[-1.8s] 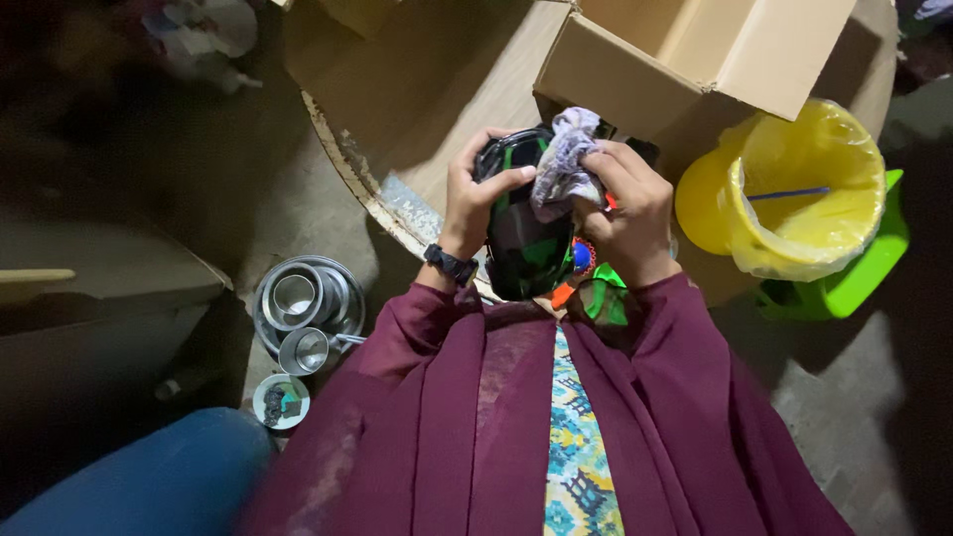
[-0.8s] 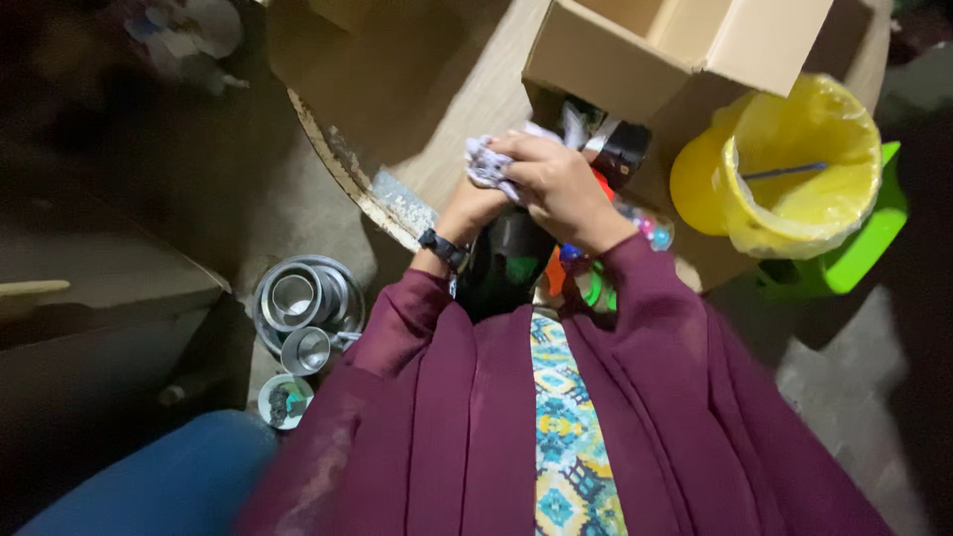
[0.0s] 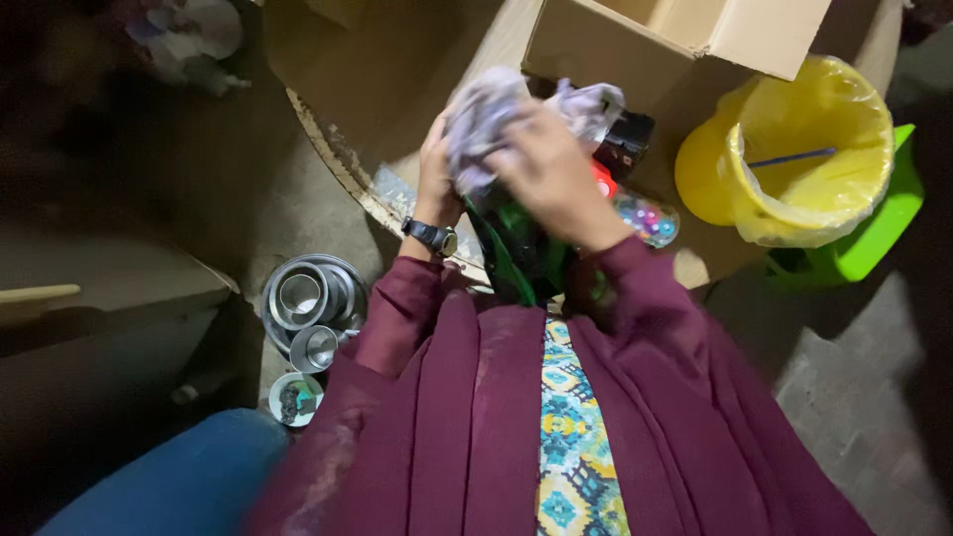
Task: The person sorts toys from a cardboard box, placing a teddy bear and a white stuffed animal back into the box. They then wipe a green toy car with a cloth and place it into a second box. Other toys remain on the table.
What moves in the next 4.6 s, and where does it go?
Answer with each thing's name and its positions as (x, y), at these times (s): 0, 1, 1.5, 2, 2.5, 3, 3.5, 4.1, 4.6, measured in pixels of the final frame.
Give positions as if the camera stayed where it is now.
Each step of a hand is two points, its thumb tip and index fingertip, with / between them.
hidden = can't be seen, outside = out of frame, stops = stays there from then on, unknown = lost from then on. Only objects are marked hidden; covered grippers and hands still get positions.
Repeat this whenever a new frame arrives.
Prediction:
green and black toy car: (514, 231) (496, 182) (470, 165) (467, 175) (480, 176) (503, 192) (533, 179) (566, 174) (567, 118)
pale purple cloth: (488, 122) (636, 106) (505, 212) (546, 172) (550, 155) (560, 173) (639, 134) (560, 186) (546, 140)
left hand: (461, 125)/(467, 100) (413, 111)/(433, 111) (368, 119)/(397, 107) (372, 128)/(402, 116) (384, 127)/(410, 118) (413, 128)/(439, 119) (433, 122)/(461, 112) (502, 109)/(529, 102) (493, 115)/(525, 102)
right hand: (501, 167)/(505, 146) (667, 100)/(624, 72) (539, 234)/(525, 217) (566, 214)/(554, 194) (579, 204)/(554, 177) (596, 218)/(574, 195) (670, 210)/(651, 172) (570, 233)/(570, 193) (570, 196)/(570, 161)

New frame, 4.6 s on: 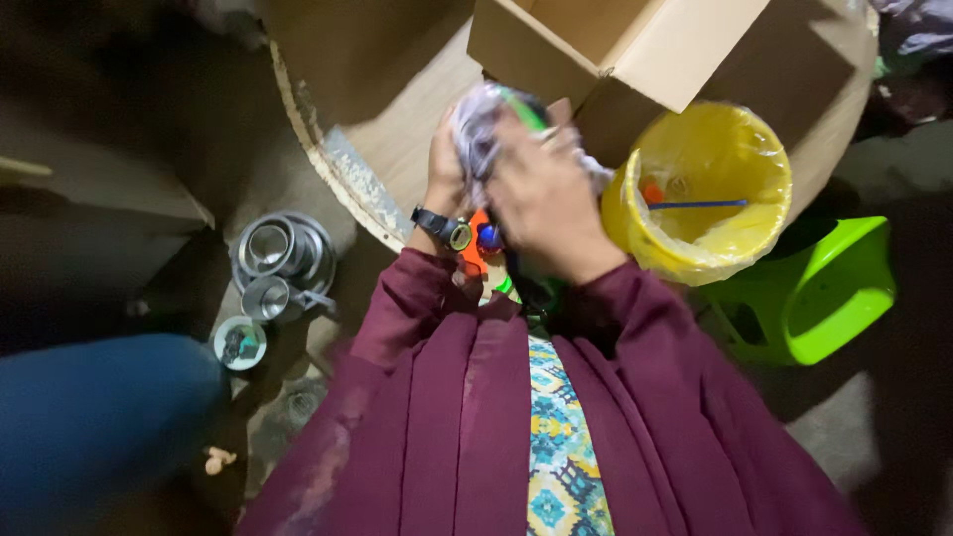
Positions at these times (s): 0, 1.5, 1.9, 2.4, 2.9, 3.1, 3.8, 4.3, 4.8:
green and black toy car: (521, 127) (485, 121) (520, 142) (512, 188) (517, 155) (510, 157) (533, 183) (546, 185) (541, 181)
pale purple cloth: (481, 131) (557, 140) (586, 155) (571, 150) (653, 138) (691, 134) (571, 120) (610, 99) (612, 126)
left hand: (454, 109)/(485, 103) (416, 32)/(448, 19) (429, 25)/(498, 80) (518, 169)/(524, 168) (499, 156)/(473, 155) (492, 147)/(469, 144) (526, 169)/(506, 156) (531, 177)/(511, 158) (524, 167)/(507, 155)
right hand: (495, 188)/(503, 157) (506, 208)/(559, 139) (567, 214)/(593, 160) (568, 187)/(565, 155) (658, 154)/(690, 111) (694, 145)/(690, 134) (577, 147)/(567, 136) (626, 132)/(609, 108) (611, 156)/(590, 141)

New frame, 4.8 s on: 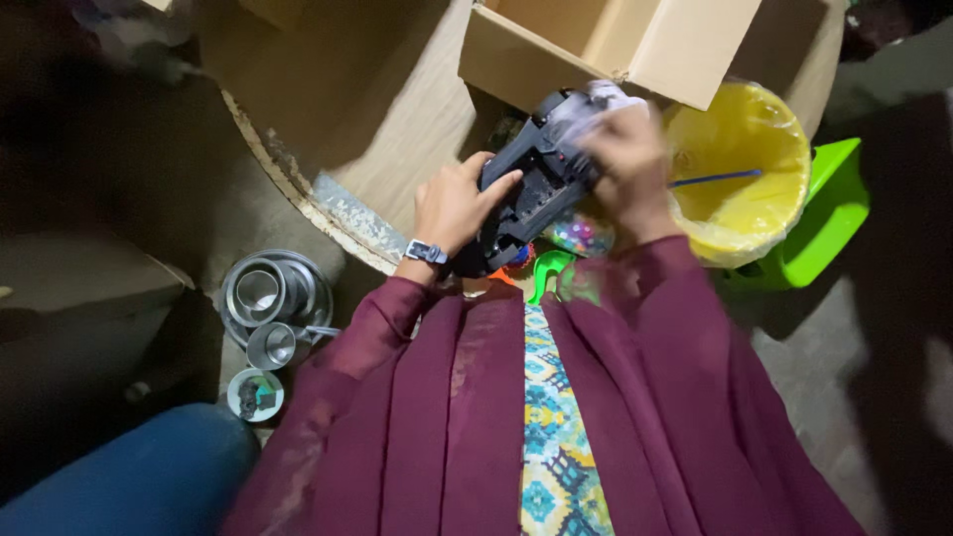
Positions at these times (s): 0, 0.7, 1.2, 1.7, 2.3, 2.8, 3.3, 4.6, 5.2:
green and black toy car: (536, 182) (531, 158) (546, 152) (534, 175) (526, 145) (527, 123) (526, 123) (501, 132) (520, 123)
pale purple cloth: (599, 115) (597, 131) (501, 206) (537, 111) (565, 147) (547, 157) (517, 189) (543, 161) (499, 204)
left hand: (517, 173)/(495, 162) (503, 153)/(484, 150) (503, 141)/(491, 165) (515, 145)/(499, 155) (494, 139)/(471, 145) (489, 120)/(473, 126) (488, 123)/(474, 131) (465, 130)/(471, 154) (479, 137)/(489, 152)
right hand: (603, 144)/(580, 135) (613, 169)/(596, 144) (522, 222)/(506, 210) (558, 145)/(531, 127) (589, 182)/(568, 151) (553, 194)/(544, 182) (541, 211)/(541, 214) (557, 198)/(550, 181) (521, 231)/(521, 217)

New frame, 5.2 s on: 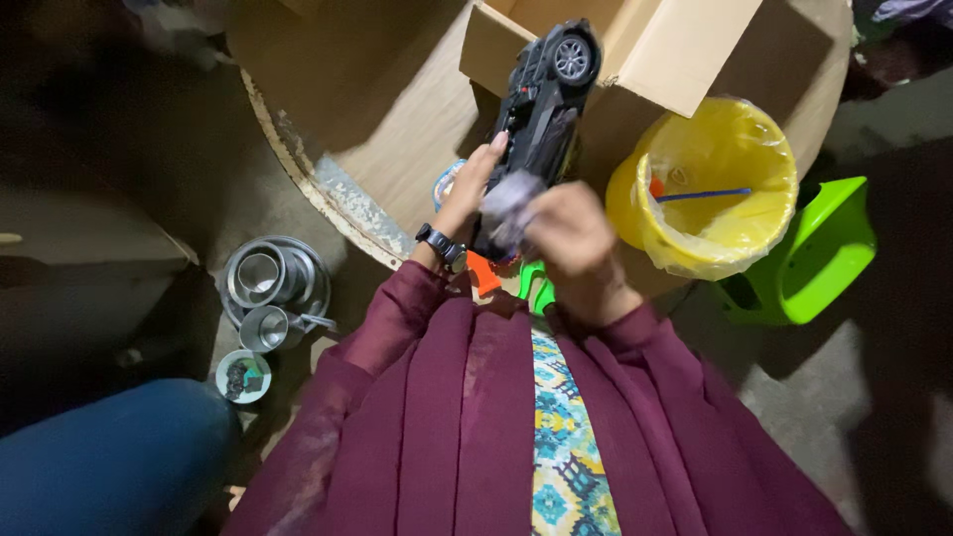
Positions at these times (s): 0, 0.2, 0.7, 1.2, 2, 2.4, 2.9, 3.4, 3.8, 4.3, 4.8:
green and black toy car: (536, 137) (536, 138) (532, 176) (533, 172) (547, 189) (550, 185) (537, 173) (537, 170) (530, 171) (521, 160) (521, 160)
pale purple cloth: (512, 205) (519, 190) (597, 82) (599, 81) (592, 113) (589, 94) (641, 106) (615, 80) (556, 151) (522, 199) (541, 170)
left hand: (495, 146)/(503, 162) (494, 149)/(505, 167) (502, 166)/(505, 175) (504, 164)/(499, 185) (529, 177)/(505, 166) (531, 179)/(510, 166) (505, 167)/(489, 162) (508, 166)/(490, 158) (505, 164)/(485, 156) (490, 156)/(470, 153) (499, 151)/(472, 139)
right hand: (530, 234)/(532, 220) (528, 232)/(527, 217) (611, 120)/(607, 100) (622, 136)/(603, 105) (595, 146)/(585, 135) (619, 138)/(605, 109) (674, 112)/(639, 67) (610, 134)/(603, 90) (568, 202)/(555, 176) (541, 230)/(528, 217) (579, 209)/(561, 183)

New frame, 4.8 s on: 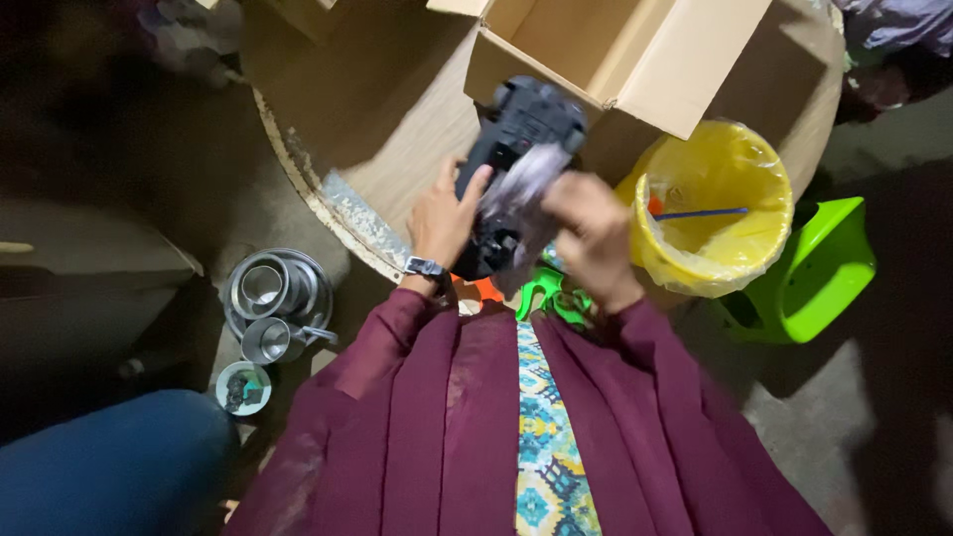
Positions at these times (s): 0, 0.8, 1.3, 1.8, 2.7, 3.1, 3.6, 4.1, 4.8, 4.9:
green and black toy car: (509, 176) (524, 192) (506, 164) (511, 155) (498, 173) (492, 198) (476, 140) (523, 133) (576, 116) (595, 108)
pale purple cloth: (526, 186) (573, 121) (532, 225) (556, 183) (554, 159) (561, 142) (560, 219) (522, 242) stops
left hand: (488, 167)/(462, 155) (508, 192)/(476, 171) (485, 167)/(469, 169) (479, 164)/(497, 172) (499, 210)/(516, 204) (505, 223)/(527, 221) (456, 196)/(484, 196) (456, 163)/(491, 174) (521, 109)/(549, 153) (534, 88)/(559, 132)
right hand: (562, 224)/(544, 199) (582, 161)/(567, 143) (547, 239)/(531, 230) (546, 243)/(546, 235) (555, 208)/(547, 189) (530, 196)/(531, 186) (582, 208)/(565, 190) (661, 100)/(655, 81) (658, 158)/(636, 137) (665, 154)/(643, 142)

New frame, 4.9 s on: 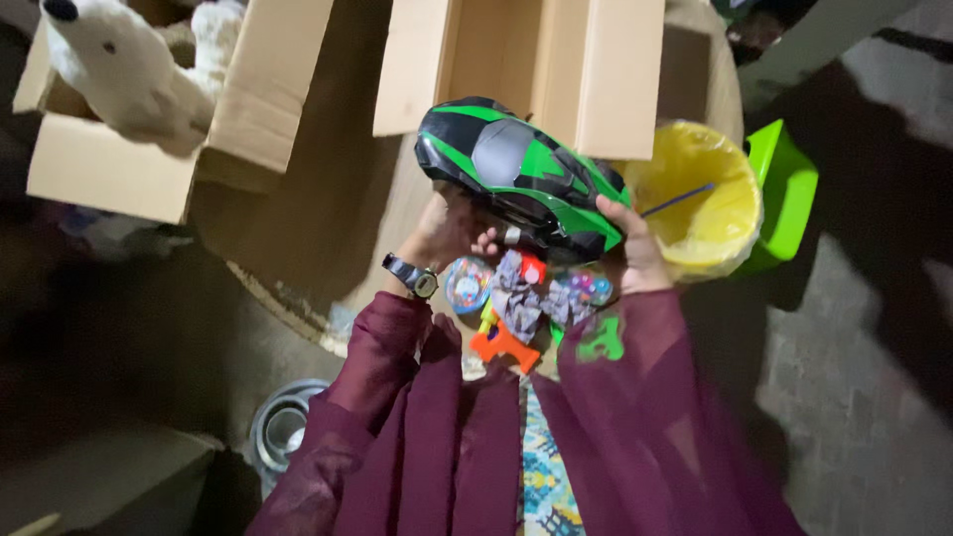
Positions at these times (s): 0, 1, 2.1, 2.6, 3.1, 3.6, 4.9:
green and black toy car: (524, 179) outside outside outside hidden hidden hidden
clear toy car with colorful gears: (584, 286) (584, 286) (584, 286) (584, 286) (584, 286) (584, 286) (601, 266)
left hand: (464, 178)/(501, 203) (471, 143)/(480, 141) (445, 128)/(454, 109) (451, 140)/(458, 116) (452, 100)/(473, 91) (480, 189)/(508, 181) (502, 304)/(515, 296)
right hand: (601, 197)/(578, 188) (503, 26)/(505, 35) (501, 0)/(508, 18) (499, 20)/(509, 36) (519, 87)/(545, 14) (555, 288)/(538, 227) (608, 280)/(634, 240)

